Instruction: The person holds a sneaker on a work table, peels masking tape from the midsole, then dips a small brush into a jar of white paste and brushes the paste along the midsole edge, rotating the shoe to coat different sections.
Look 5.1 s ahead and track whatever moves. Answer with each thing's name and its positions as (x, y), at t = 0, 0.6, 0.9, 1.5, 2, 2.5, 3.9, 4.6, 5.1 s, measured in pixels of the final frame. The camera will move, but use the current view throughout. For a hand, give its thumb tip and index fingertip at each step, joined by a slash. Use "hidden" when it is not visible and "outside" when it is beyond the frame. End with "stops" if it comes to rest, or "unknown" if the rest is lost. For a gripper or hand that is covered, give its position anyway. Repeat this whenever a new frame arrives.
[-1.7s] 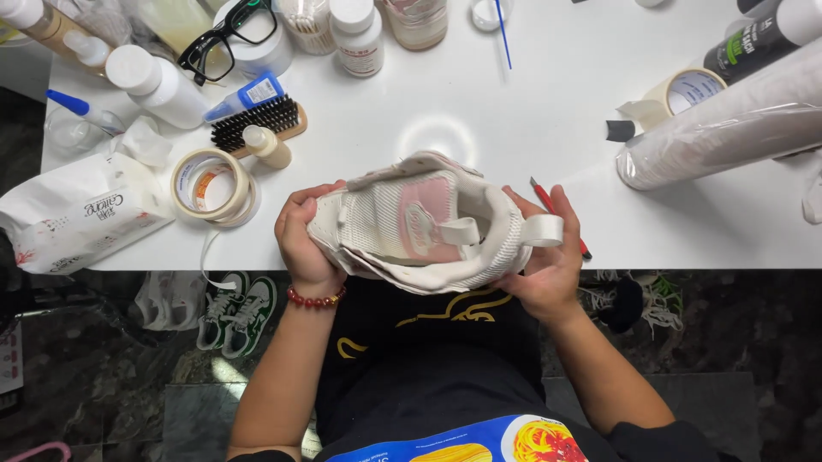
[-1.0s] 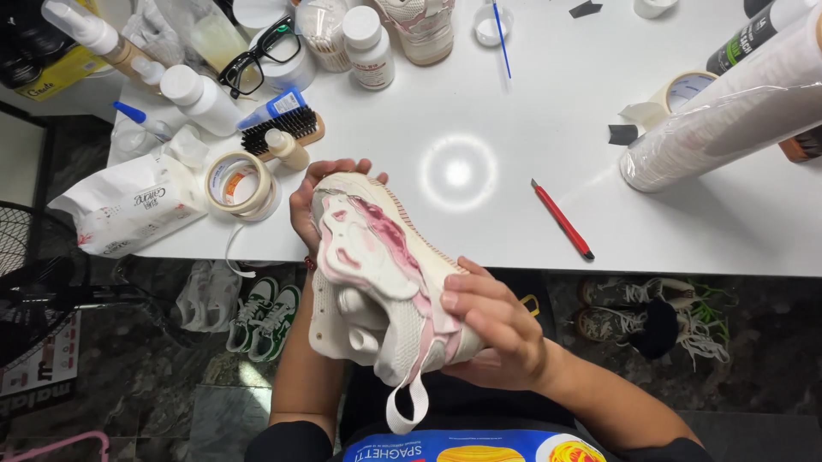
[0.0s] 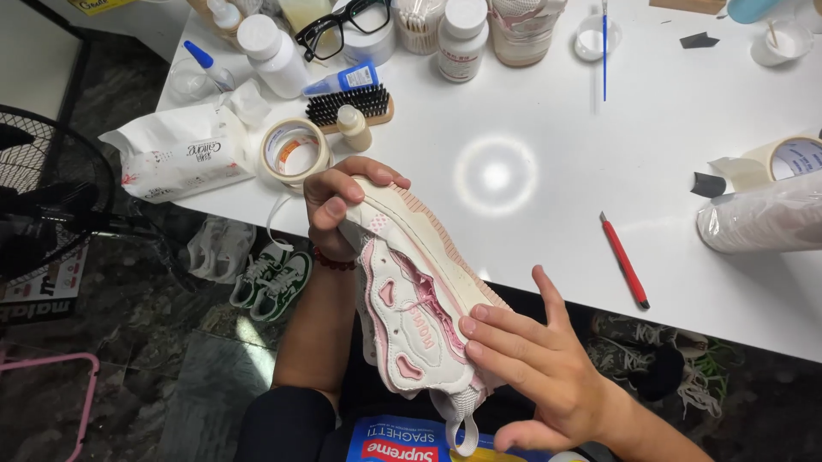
white and pink sneaker: (421, 302) (481, 236) (513, 220) (517, 235) (528, 227) (459, 206) (459, 240) stops
thin blue paintbrush: (605, 49) (605, 49) (605, 49) (605, 49) (605, 49) (605, 49) (603, 49) outside (673, 93)
small clear cup of white paste: (596, 40) (596, 40) (596, 40) (596, 40) (596, 40) (596, 40) (596, 40) (603, 63) (596, 128)
left hand: (340, 203)/(359, 199) (403, 137)/(417, 138) (427, 134)/(454, 133) (436, 167)/(445, 179) (437, 186)/(426, 148) (416, 192)/(459, 183) (410, 198)/(451, 193) (408, 204)/(449, 197) (415, 200)/(447, 190)
right hand: (500, 450)/(475, 339) (543, 394)/(567, 254) (563, 281)/(600, 211) (570, 265)/(589, 213) (600, 251)/(589, 212) (543, 294)/(568, 236) (598, 71)/(584, 59) (615, 9)/outside (688, 79)/(672, 91)

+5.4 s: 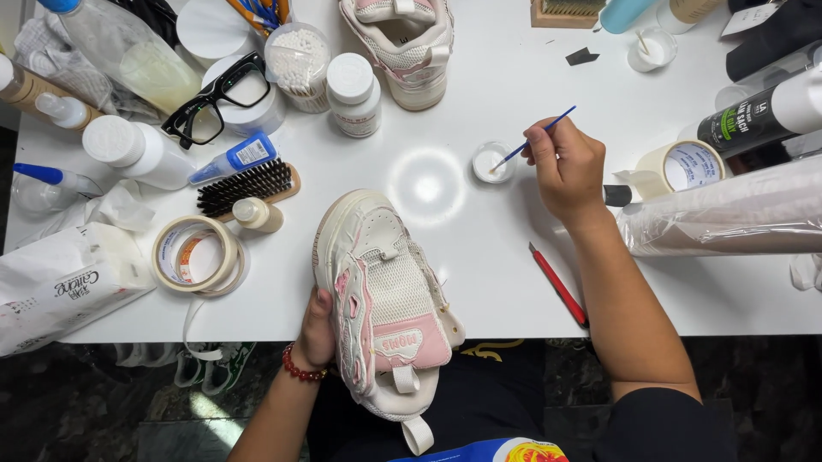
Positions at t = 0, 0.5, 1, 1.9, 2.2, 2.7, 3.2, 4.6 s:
white and pink sneaker: (381, 304) (381, 291) (342, 265) stops
thin blue paintbrush: (533, 139) (527, 159) (525, 170) (521, 188) (523, 182) (522, 190) (524, 183) (543, 174)
small clear cup of white paste: (492, 163) (492, 163) (492, 163) (494, 208) stops
left hand: (321, 292)/(362, 259) (341, 247)/(351, 234) (469, 425)/(453, 388) (501, 229)/(479, 167) stops
right hand: (528, 128)/(525, 137) (527, 149)/(525, 158) (523, 165)/(524, 171) (511, 186)/(513, 192) (522, 172)/(523, 180) (516, 183)/(513, 189) (520, 177)/(521, 182) (540, 159)/(539, 169)

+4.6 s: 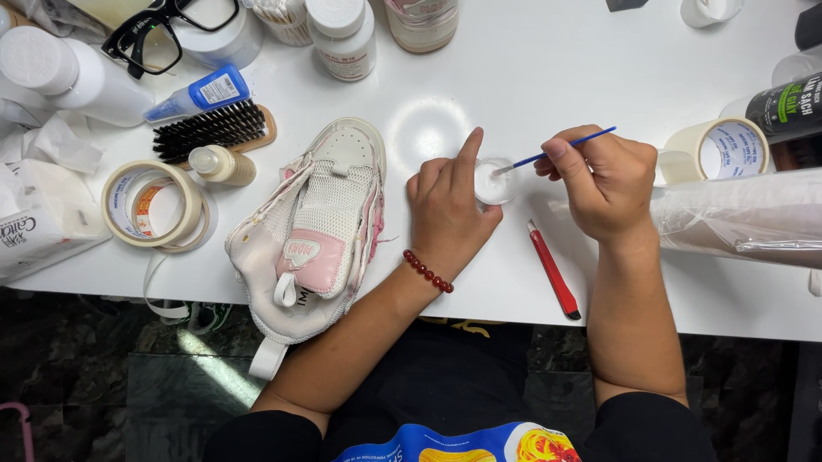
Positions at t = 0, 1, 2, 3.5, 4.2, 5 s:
thin blue paintbrush: (554, 150) (586, 136) (585, 123) (611, 160) (637, 142) (545, 175)
left hand: (491, 205)/(476, 130) (500, 202)/(462, 129) (503, 194)/(465, 151) (494, 195)/(465, 145) (508, 202)/(467, 133) (490, 193)/(468, 147)
right hand: (552, 134)/(549, 146) (600, 125)/(579, 137) (604, 98)/(586, 120) (610, 150)/(597, 151) (669, 122)/(637, 140) (536, 163)/(545, 172)

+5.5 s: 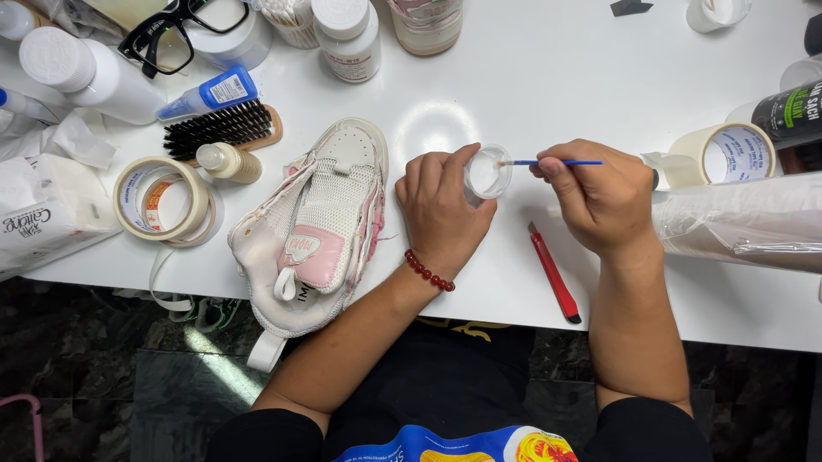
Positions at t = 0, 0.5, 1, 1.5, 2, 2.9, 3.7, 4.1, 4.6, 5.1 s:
white and pink sneaker: (316, 227) (316, 227) (316, 227) (316, 227) (331, 225) (393, 307) (429, 313) (429, 313) (429, 313) (389, 336)
white and pink sneaker: (425, 23) (425, 23) (425, 23) (425, 23) (425, 23) (425, 23) (425, 23) outside outside outside
thin blue paintbrush: (550, 163) (539, 168) (568, 125) (559, 141) (570, 136) (572, 138) (575, 137) (573, 141) (568, 135) (570, 131)
left hand: (494, 192)/(474, 149) (495, 193)/(473, 148) (508, 239)/(469, 156) (281, 291)/(270, 267) (375, 250)/(359, 223) (395, 353)/(370, 359) (495, 283)/(456, 252) outside (472, 180)/(421, 165) (353, 247)/(395, 208)
right hand: (543, 150)/(543, 158) (534, 157)/(531, 164) (583, 106)/(567, 120) (560, 128)/(546, 142) (582, 118)/(563, 131) (583, 116)/(565, 131) (586, 114)/(570, 132) (584, 120)/(568, 137) (578, 116)/(562, 131) (580, 111)/(563, 126)

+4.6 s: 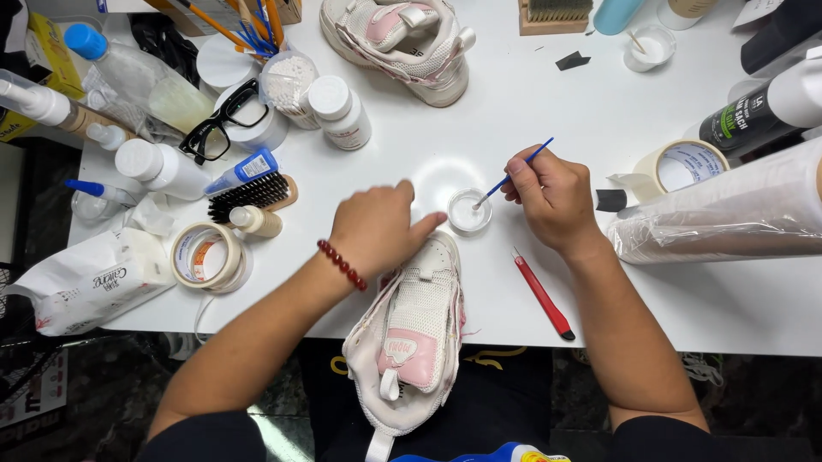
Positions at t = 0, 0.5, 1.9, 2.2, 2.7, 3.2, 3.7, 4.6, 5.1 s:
white and pink sneaker: (410, 334) (374, 354) (362, 289) stops
thin blue paintbrush: (514, 173) (515, 170) (562, 159) (508, 163) (471, 188) (464, 201) (437, 233) (424, 241) (455, 206)
left hand: (441, 218)/(401, 211) (340, 279)/(380, 248) (354, 201)/(396, 211) (378, 194)/(409, 209) (372, 205)/(403, 213) (366, 207)/(399, 214) (367, 208)/(396, 213) stops
right hand: (516, 157)/(510, 171) (518, 153)/(511, 167) (588, 138)/(570, 158) (525, 148)/(513, 154) (473, 175)/(468, 181) (463, 191)/(457, 199) (426, 221)/(433, 218) (419, 230)/(420, 218) (453, 189)/(451, 193)

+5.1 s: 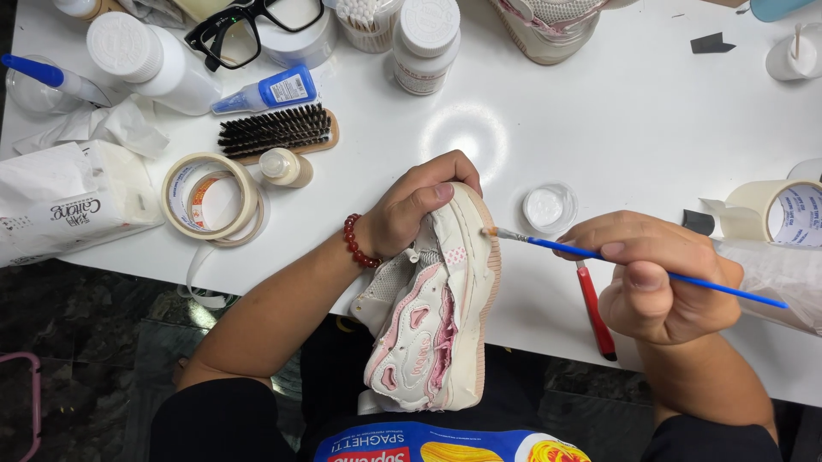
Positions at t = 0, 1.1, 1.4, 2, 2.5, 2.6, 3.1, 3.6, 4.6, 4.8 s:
white and pink sneaker: (432, 302) (434, 303) (435, 300) (434, 299) (430, 303) (426, 302) (424, 311) (417, 306) stops
thin blue paintbrush: (632, 267) (620, 329) (605, 335) (588, 346) (572, 369) (595, 362) (561, 399) (541, 444) (535, 336) (554, 390)
left hand: (447, 193)/(471, 199) (448, 194)/(474, 200) (449, 193)/(475, 197) (447, 187)/(472, 194) (444, 184)/(467, 194) (443, 184)/(466, 193) (441, 187)/(464, 198) (429, 186)/(456, 195) stops
right hand: (646, 250)/(618, 238) (601, 306)/(597, 290) (588, 307)/(587, 296) (562, 317)/(572, 301) (542, 349)/(550, 341) (568, 351)/(566, 339) (569, 398)/(563, 371) (538, 440)/(531, 418) (537, 327)/(523, 327) (557, 380)/(543, 357)

